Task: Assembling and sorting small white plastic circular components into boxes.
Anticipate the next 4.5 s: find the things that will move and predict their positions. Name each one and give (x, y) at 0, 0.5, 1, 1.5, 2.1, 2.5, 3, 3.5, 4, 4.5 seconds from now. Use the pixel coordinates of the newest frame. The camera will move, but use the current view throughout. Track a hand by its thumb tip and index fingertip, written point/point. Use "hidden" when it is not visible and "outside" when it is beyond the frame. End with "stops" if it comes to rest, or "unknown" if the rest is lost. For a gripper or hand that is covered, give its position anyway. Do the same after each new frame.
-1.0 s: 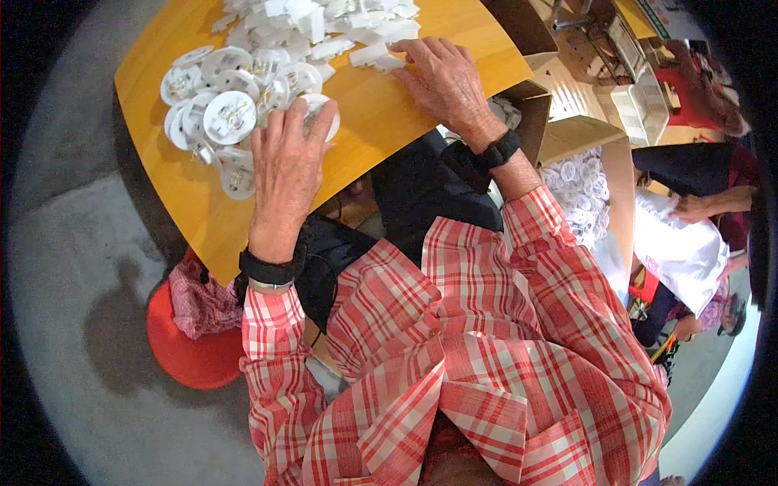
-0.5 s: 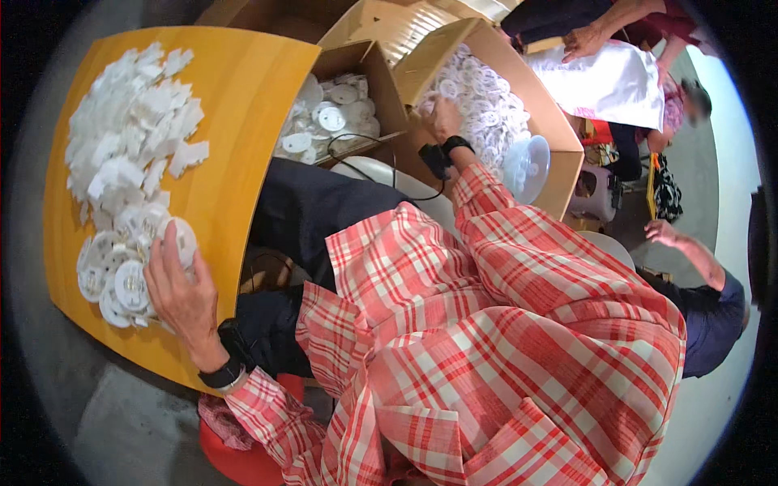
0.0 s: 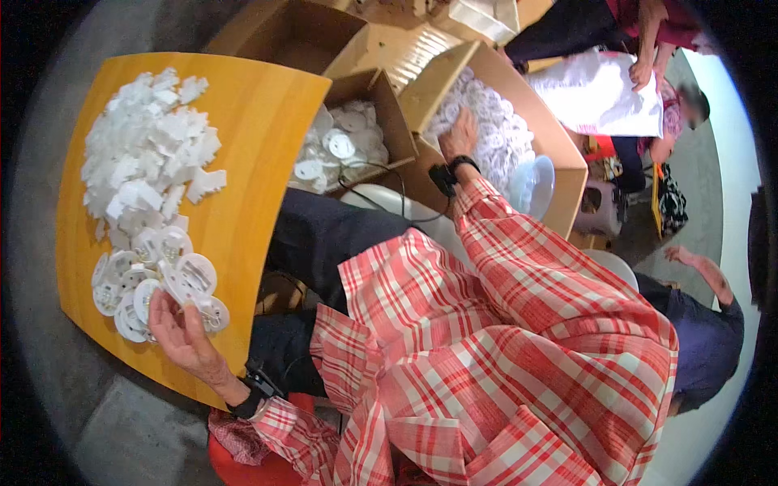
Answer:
white round plastic battery housing: (176, 283) (173, 320) (182, 306) (189, 307) (190, 307) (183, 317) (158, 382) (149, 367) (159, 388) (171, 311)
white rectangular plastic cover: (204, 183) (204, 183) (202, 183) (171, 201) (175, 160) (180, 131) (190, 95) (199, 45) (194, 84) (176, 211)
left hand: (183, 309)/(153, 292) (170, 348)/(153, 329) (169, 344)/(168, 310) (171, 343)/(172, 307) (173, 346)/(171, 305) (170, 339)/(170, 305) (158, 386)/(153, 369) (147, 376)/(142, 363) (160, 395)/(151, 376) (184, 331)/(156, 315)
right hand: (441, 131)/(447, 117) (446, 106)/(449, 106) (218, 174)/(208, 169) (203, 182)/(178, 195) (199, 198)/(190, 197) (199, 197)/(183, 192) (209, 76)/(211, 80) (200, 49)/(204, 54) (213, 65)/(212, 70) (184, 194)/(175, 188)

